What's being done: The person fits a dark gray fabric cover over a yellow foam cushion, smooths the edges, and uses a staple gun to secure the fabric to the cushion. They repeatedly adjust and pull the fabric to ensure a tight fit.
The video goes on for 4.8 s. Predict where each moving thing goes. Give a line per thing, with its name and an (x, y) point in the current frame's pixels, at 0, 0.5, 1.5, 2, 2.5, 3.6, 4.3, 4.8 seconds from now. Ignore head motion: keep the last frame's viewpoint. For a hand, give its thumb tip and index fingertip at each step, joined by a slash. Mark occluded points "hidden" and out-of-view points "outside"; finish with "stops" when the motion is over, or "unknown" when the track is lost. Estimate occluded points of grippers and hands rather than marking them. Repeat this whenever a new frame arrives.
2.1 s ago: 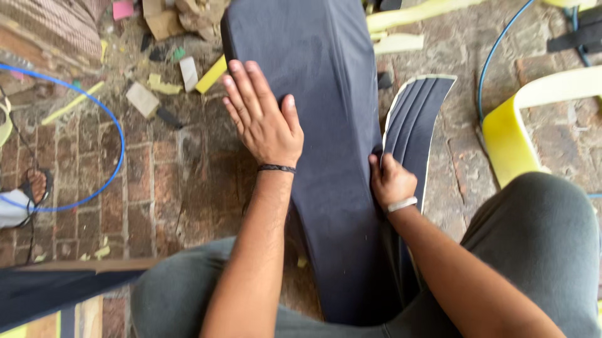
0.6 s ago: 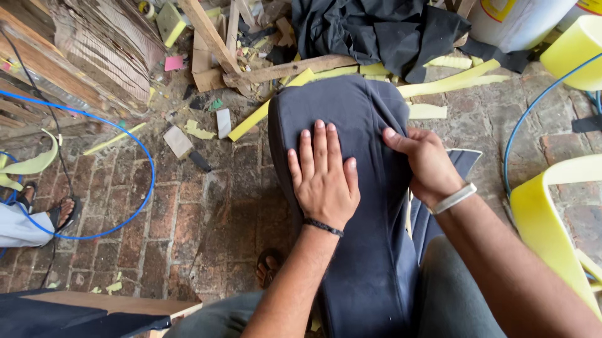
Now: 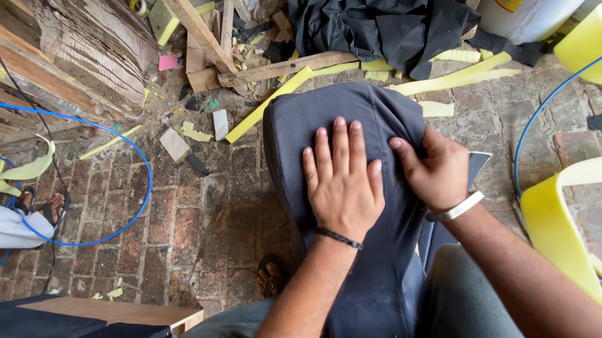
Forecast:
dark gray fabric cover: (362, 211) (360, 208) (359, 215) (353, 217) (351, 219) (356, 213) (356, 213) (356, 189)
left hand: (375, 159)/(352, 121) (379, 123)/(360, 82) (363, 89)/(361, 69) (392, 220)/(394, 180) (366, 109)/(347, 75) (367, 100)/(340, 83) (372, 103)/(343, 91) (372, 100)/(345, 93)
right hand: (394, 140)/(425, 153) (368, 68)/(374, 68) (393, 163)/(409, 172) (396, 165)/(411, 174) (397, 165)/(412, 174) (373, 78)/(386, 71) (366, 75)/(383, 72) outside

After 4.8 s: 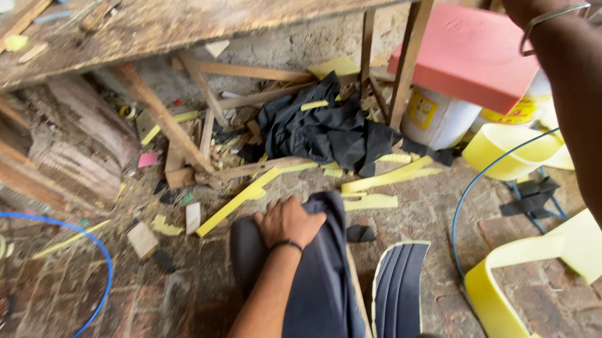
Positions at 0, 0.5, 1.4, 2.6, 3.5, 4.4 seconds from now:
dark gray fabric cover: (310, 291) (314, 276) hidden outside outside outside
blue and black pneumatic staple gun: hidden hidden (421, 336) outside stops
right hand: outside (503, 29)/(517, 14) outside outside outside outside

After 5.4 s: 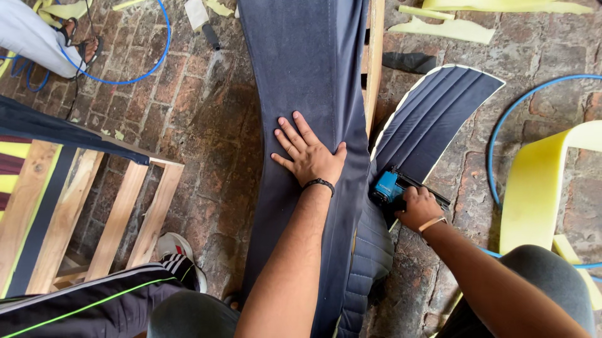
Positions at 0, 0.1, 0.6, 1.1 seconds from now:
dark gray fabric cover: (310, 141) (311, 146) (311, 159) (307, 165)
blue and black pneumatic staple gun: (403, 192) (400, 191) (432, 148) (381, 132)
right hand: (396, 205)/(409, 193) (398, 206)/(408, 191) (425, 182)/(443, 174) (372, 167)/(384, 154)

